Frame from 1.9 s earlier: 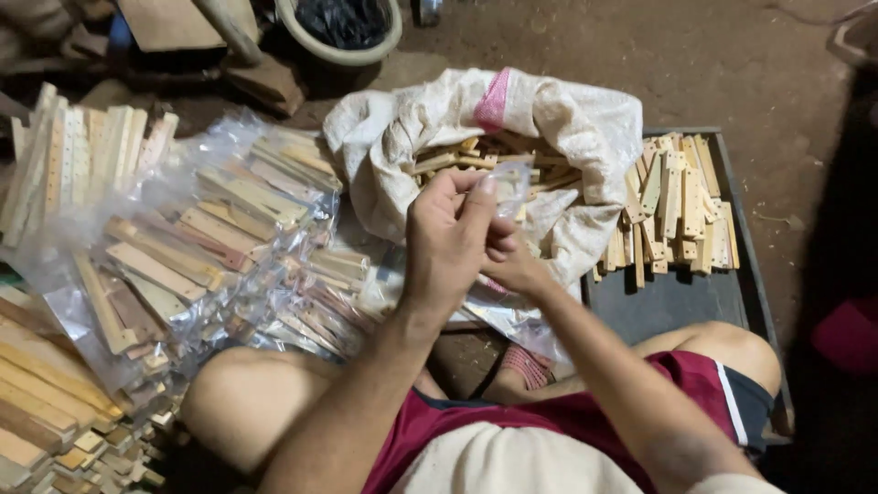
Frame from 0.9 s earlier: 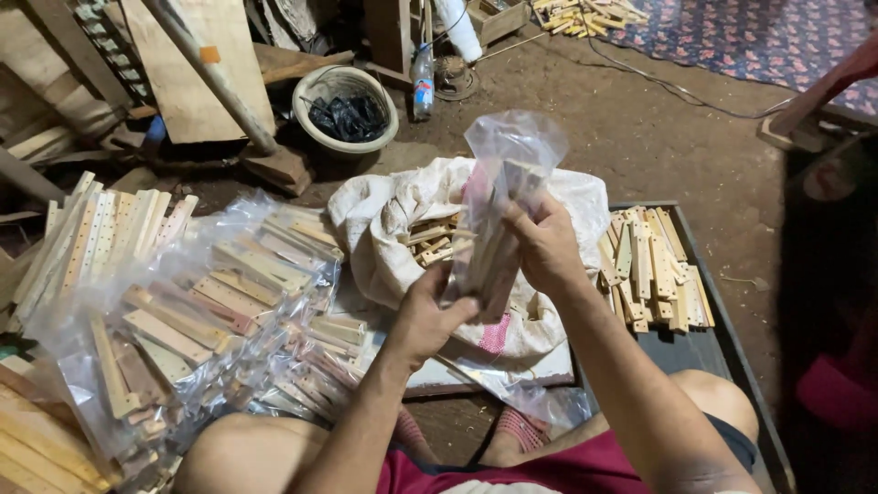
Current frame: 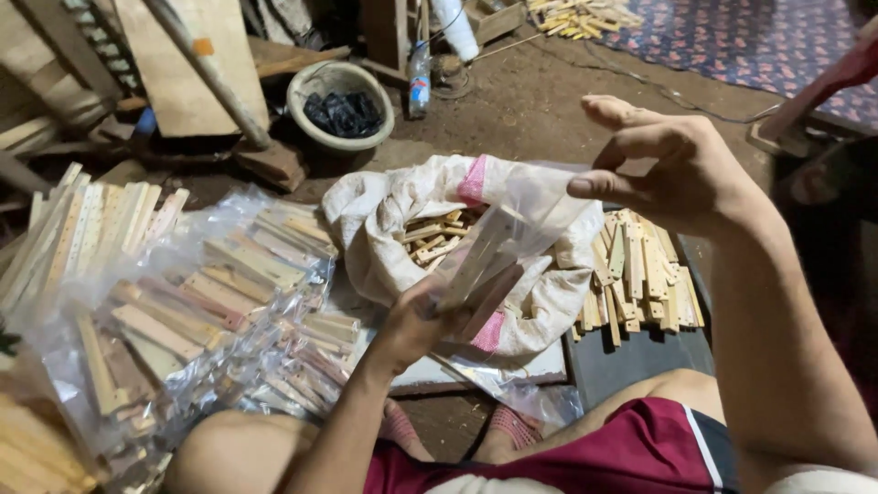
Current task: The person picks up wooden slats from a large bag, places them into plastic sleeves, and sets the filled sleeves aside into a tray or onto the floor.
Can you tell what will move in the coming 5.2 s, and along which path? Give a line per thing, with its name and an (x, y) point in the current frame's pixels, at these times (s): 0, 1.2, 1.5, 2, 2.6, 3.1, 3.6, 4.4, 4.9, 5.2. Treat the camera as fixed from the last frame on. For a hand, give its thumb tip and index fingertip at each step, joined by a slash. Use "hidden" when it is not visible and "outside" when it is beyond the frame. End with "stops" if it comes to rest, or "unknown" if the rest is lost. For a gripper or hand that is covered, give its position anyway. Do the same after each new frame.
clear plastic sleeve of slats, one pinkish: (494, 250) (461, 260) (450, 293) (439, 297) (416, 286) (377, 253) (273, 227) (280, 224) stops
white woven sack with pink stripe: (460, 250) (460, 250) (460, 250) (460, 250) (460, 250) (460, 250) (460, 250) (460, 250) (471, 219) (470, 220)
left hand: (467, 318)/(478, 265) (433, 273)/(438, 278) (436, 240)/(434, 232) (425, 227)/(429, 225) (381, 203)/(378, 214) (211, 196)/(267, 168) (318, 241)/(304, 243) (341, 250)/(359, 264) (462, 254)/(444, 274) (449, 271)/(438, 281)
right hand: (587, 201)/(604, 190) (446, 268)/(464, 276) (430, 330)/(448, 315) (436, 333)/(445, 309) (433, 350)/(435, 331) (418, 324)/(411, 303) (306, 258)/(318, 240) (394, 329)/(393, 313) (473, 325)/(471, 307) (472, 345)/(481, 340)

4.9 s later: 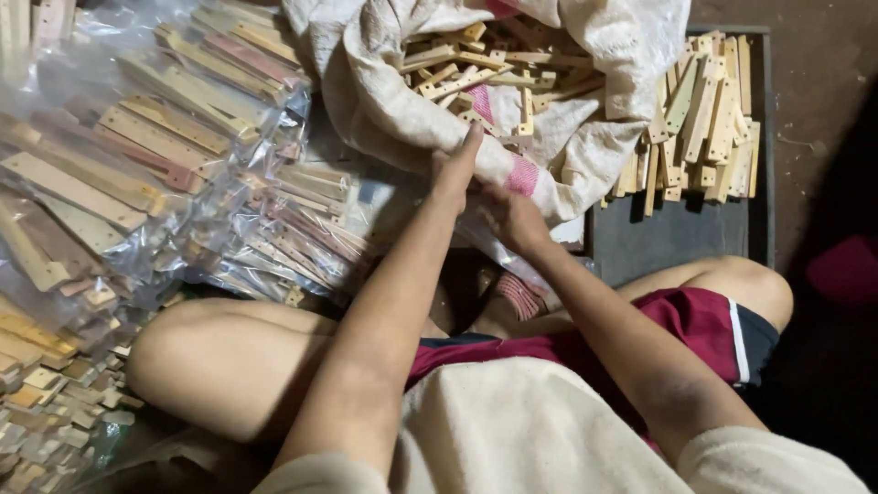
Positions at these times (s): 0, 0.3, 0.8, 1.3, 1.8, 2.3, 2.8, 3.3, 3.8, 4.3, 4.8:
clear plastic sleeve: hidden (478, 224) (524, 247) (559, 263) (490, 208) (494, 204) (550, 233) (560, 200) (579, 197) (612, 192) (616, 173)
short wooden slat with holes: hidden hidden hidden hidden hidden hidden hidden hidden hidden (812, 106) (715, 110)
left hand: (480, 124)/(452, 146) (460, 146)/(444, 155) (490, 198)/(495, 195) (517, 219)/(511, 203) (403, 162)/(402, 151) (397, 197)/(367, 184) (556, 200)/(542, 195) (598, 206)/(549, 161) (560, 206)/(549, 176) (579, 193)/(576, 174) (606, 169)/(595, 170)
right hand: (484, 214)/(483, 193) (480, 234)/(490, 228) (515, 195)/(514, 186) (523, 236)/(519, 219) (581, 217)/(588, 216) (581, 194)/(575, 207) (535, 234)/(547, 236) (574, 186)/(562, 185) (619, 172)/(615, 182) (652, 172)/(648, 151) (684, 142)/(697, 143)

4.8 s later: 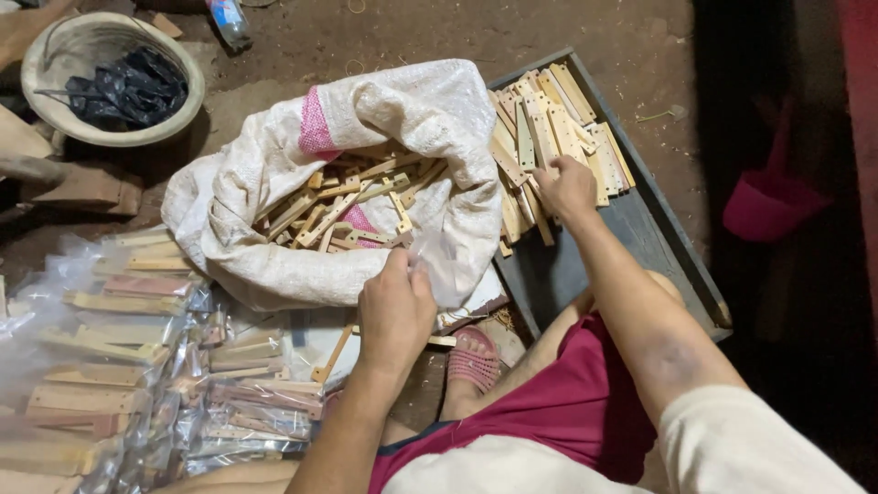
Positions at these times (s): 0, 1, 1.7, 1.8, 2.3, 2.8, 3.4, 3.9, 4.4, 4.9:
clear plastic sleeve: (436, 268) (452, 268) (450, 263) (450, 265) (436, 261) (428, 266) (488, 204) (496, 208) (356, 335) (322, 359)
short wooden slat with holes: hidden hidden hidden (588, 140) (568, 118) (449, 254) (512, 208) hidden hidden hidden
left hand: (422, 271)/(421, 270) (437, 251)/(439, 250) (425, 240)/(431, 230) (422, 239)/(430, 228) (406, 244)/(407, 230) (401, 236)/(405, 230) (492, 192)/(499, 189) (455, 194)/(463, 184) (311, 341)/(319, 318) (283, 364)/(288, 354)
right hand: (537, 173)/(552, 166) (462, 287)/(482, 275) (603, 120)/(610, 130) (578, 164)/(587, 154) (597, 140)/(596, 143) (489, 265)/(491, 249) (506, 226)/(524, 219) (460, 276)/(472, 214) (346, 321)/(352, 295) (308, 307)/(322, 322)

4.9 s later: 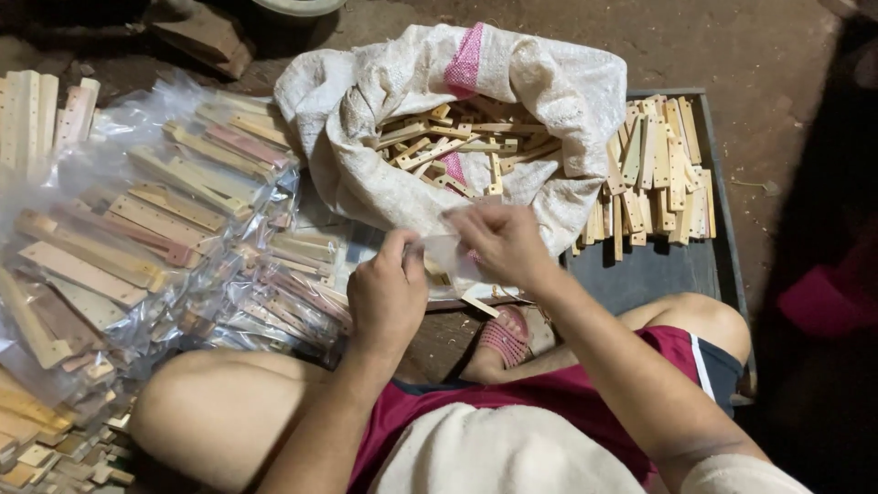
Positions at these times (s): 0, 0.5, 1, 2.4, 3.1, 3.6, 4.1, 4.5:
clear plastic sleeve: (444, 263) (427, 265) (433, 259) (445, 253) (421, 253) (410, 243) (417, 235) (439, 195)
long thin wooden slat: hidden (496, 151) (527, 159) (465, 217) hidden hidden hidden hidden
long thin wooden slat: hidden hidden hidden (437, 181) (455, 157) (526, 161) hidden hidden
left hand: (416, 252)/(419, 246) (405, 257)/(413, 242) (412, 241)/(417, 228) (428, 228)/(434, 229) (404, 240)/(413, 232) (392, 229)/(390, 214) (400, 207)/(413, 213) (402, 179)/(420, 187)
right hand: (451, 212)/(448, 233) (512, 160)/(527, 135) (549, 151)/(550, 160) (493, 196)/(492, 217) (496, 178)/(500, 154) (602, 139)/(597, 139) (415, 227)/(413, 217) (427, 256)/(440, 230)

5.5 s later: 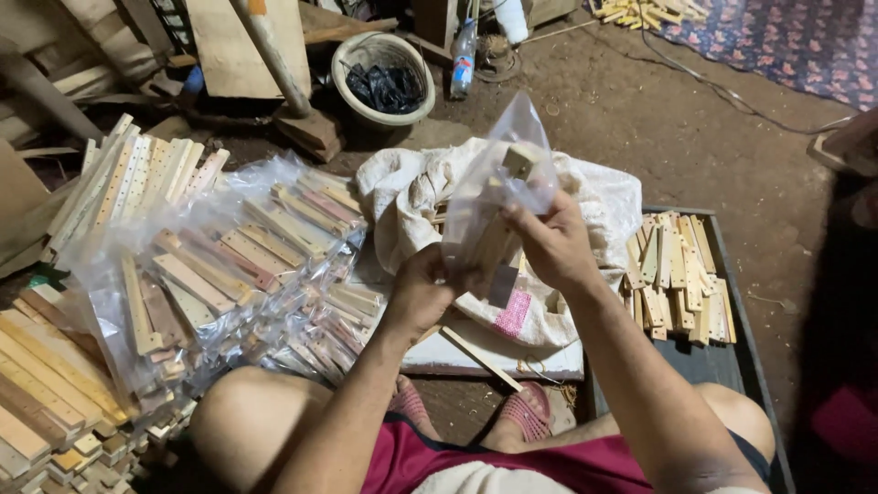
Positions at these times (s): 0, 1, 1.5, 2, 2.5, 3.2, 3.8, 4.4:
clear plastic sleeve: (499, 199) (513, 201) (492, 158) (492, 189) (475, 238) (319, 229) (272, 221) (272, 221)
white woven sack with pink stripe: (501, 236) (501, 236) (501, 236) (501, 236) (501, 236) (501, 236) (501, 236) (497, 210)
left hand: (482, 281)/(470, 268) (509, 288)/(479, 227) (488, 246)/(473, 261) (488, 222)/(477, 199) (472, 185)/(474, 190) (323, 245)/(324, 249) (295, 244)/(281, 234) (491, 227)/(479, 244)
right hand: (499, 205)/(503, 199) (548, 134)/(539, 155) (488, 246)/(497, 240) (492, 232)/(494, 233) (460, 293)/(458, 277) (326, 275)/(344, 242) (341, 250)/(338, 243) (490, 292)/(490, 285)

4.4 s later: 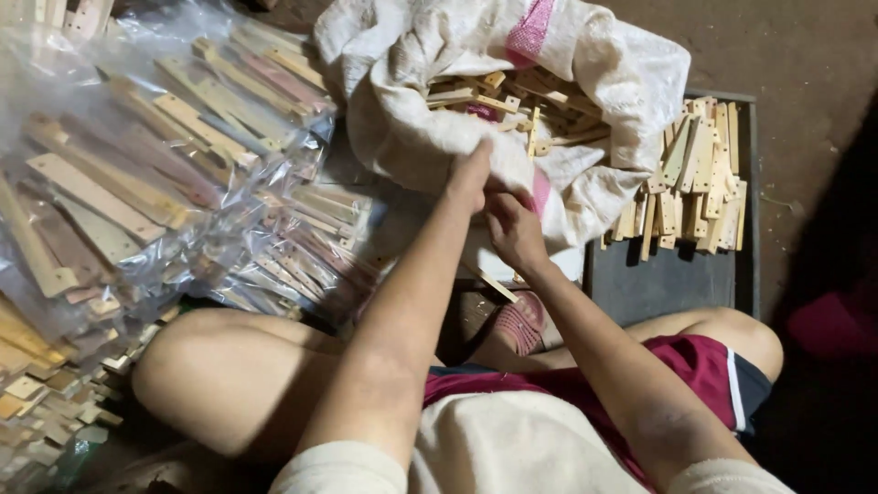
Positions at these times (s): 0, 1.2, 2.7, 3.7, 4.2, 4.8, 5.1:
clear plastic sleeve: hidden (525, 233) (540, 192) (567, 212) (589, 241) (608, 229) (610, 212)
white woven sack with pink stripe: (510, 117) (520, 117) (541, 126) stops
left hand: (496, 135)/(476, 153) (459, 195)/(450, 194) (474, 212)/(468, 203) (566, 203)/(565, 211) (587, 205)/(577, 217) (605, 209)/(599, 207) (587, 197)/(592, 180)
right hand: (488, 214)/(488, 205) (577, 203)/(562, 214) (626, 157)/(617, 150) (573, 226)/(568, 234) (616, 202)/(618, 212) (626, 217)/(630, 223) (664, 186)/(656, 190)

